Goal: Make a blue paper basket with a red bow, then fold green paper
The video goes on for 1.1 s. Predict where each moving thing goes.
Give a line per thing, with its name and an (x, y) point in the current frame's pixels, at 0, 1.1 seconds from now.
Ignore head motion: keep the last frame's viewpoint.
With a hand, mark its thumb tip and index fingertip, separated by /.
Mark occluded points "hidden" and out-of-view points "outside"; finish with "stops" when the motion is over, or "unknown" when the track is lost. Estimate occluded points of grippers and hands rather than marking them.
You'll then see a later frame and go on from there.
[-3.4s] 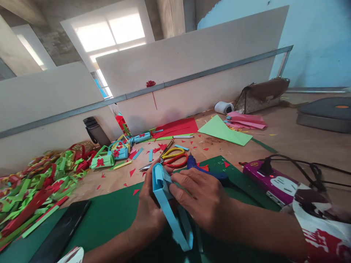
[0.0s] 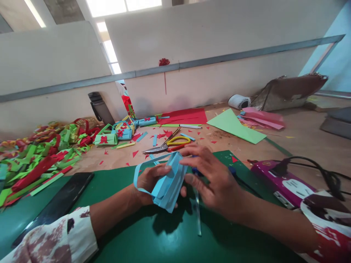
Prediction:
blue paper basket: (169, 183) (158, 178)
blue hot glue gun: (197, 170) (199, 161)
left hand: (172, 167)/(187, 172) (158, 160)/(180, 168)
right hand: (185, 175)/(178, 166) (211, 169)/(210, 162)

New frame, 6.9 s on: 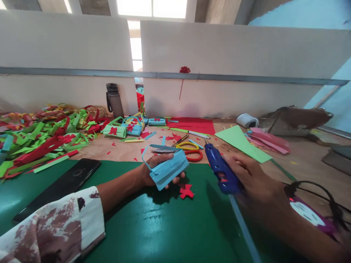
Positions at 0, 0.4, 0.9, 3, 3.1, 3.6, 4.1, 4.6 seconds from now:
blue paper basket: (169, 169) (166, 167) (165, 166) hidden hidden (174, 175) (176, 176) (180, 177)
blue hot glue gun: (222, 170) (213, 179) (213, 165) stops
red paper bow: (186, 191) (186, 191) (186, 191) (183, 174) (183, 174) (181, 175) (182, 175) (185, 176)
left hand: (173, 155)/(186, 166) (170, 153)/(183, 161) (168, 152)/(181, 160) unknown
right hand: (228, 176)/(220, 157) (231, 195)/(215, 179) (190, 186)/(189, 190) (186, 171)/(191, 177) (185, 172)/(190, 178) (185, 172)/(187, 179) (186, 171)/(191, 179) (187, 171)/(191, 176)

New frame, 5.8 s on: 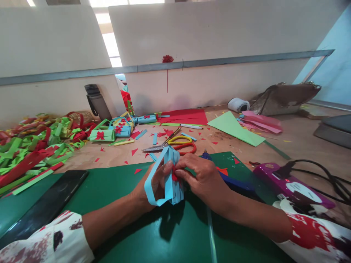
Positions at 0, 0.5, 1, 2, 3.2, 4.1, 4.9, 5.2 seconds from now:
red paper bow: (174, 175) (174, 176) (175, 176) (175, 176) (176, 177) (173, 173) (169, 178) (171, 181)
left hand: (175, 162)/(178, 160) (176, 163)/(180, 160) (177, 164)/(181, 161) (177, 164)/(181, 163) (176, 164)/(180, 162) (173, 161)/(182, 159) (167, 161)/(182, 165) (172, 169)/(184, 164)
right hand: (176, 170)/(176, 176) (176, 168)/(175, 175) (177, 169)/(175, 175) (176, 170)/(175, 176) (179, 169)/(172, 175) (183, 166)/(175, 167) (183, 152)/(181, 156) (182, 155)/(181, 158)

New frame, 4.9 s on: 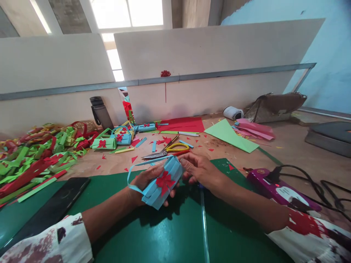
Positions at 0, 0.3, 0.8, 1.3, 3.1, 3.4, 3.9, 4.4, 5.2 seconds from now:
blue paper basket: (163, 183) (164, 184) (164, 184) (163, 183) (166, 158) (169, 162) (170, 161) (169, 165) (169, 164)
red paper bow: (165, 183) (167, 186) (166, 186) (164, 186) (162, 158) (165, 162) (169, 162) (168, 168) (168, 168)
left hand: (163, 167)/(178, 171) (167, 174)/(179, 170) (167, 175)/(179, 172) (164, 173)/(177, 170) unknown
right hand: (178, 159)/(177, 162) (177, 161)/(176, 164) (179, 162)/(176, 165) (182, 167)/(176, 165) (182, 161)/(181, 160) (187, 173)/(182, 165) (190, 172)/(188, 164) (190, 175)/(190, 170) (191, 175)/(186, 164)

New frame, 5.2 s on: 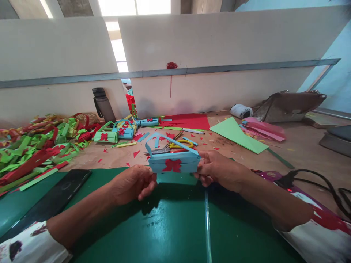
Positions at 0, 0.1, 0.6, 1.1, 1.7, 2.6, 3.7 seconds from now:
red paper bow: (173, 166) (175, 159) (167, 161) (171, 167) (161, 165) (169, 161) (170, 163)
left hand: (154, 174)/(153, 178) (155, 169)/(159, 166) (152, 157)/(158, 162) (154, 160)/(160, 164) (155, 161)/(160, 168) (152, 159)/(152, 148) (156, 175)/(156, 153)
right hand: (198, 175)/(192, 163) (199, 175)/(193, 164) (189, 168)/(186, 165) (187, 156)/(193, 171) (182, 192)/(184, 142) (185, 176)/(185, 148) (191, 173)/(181, 152)

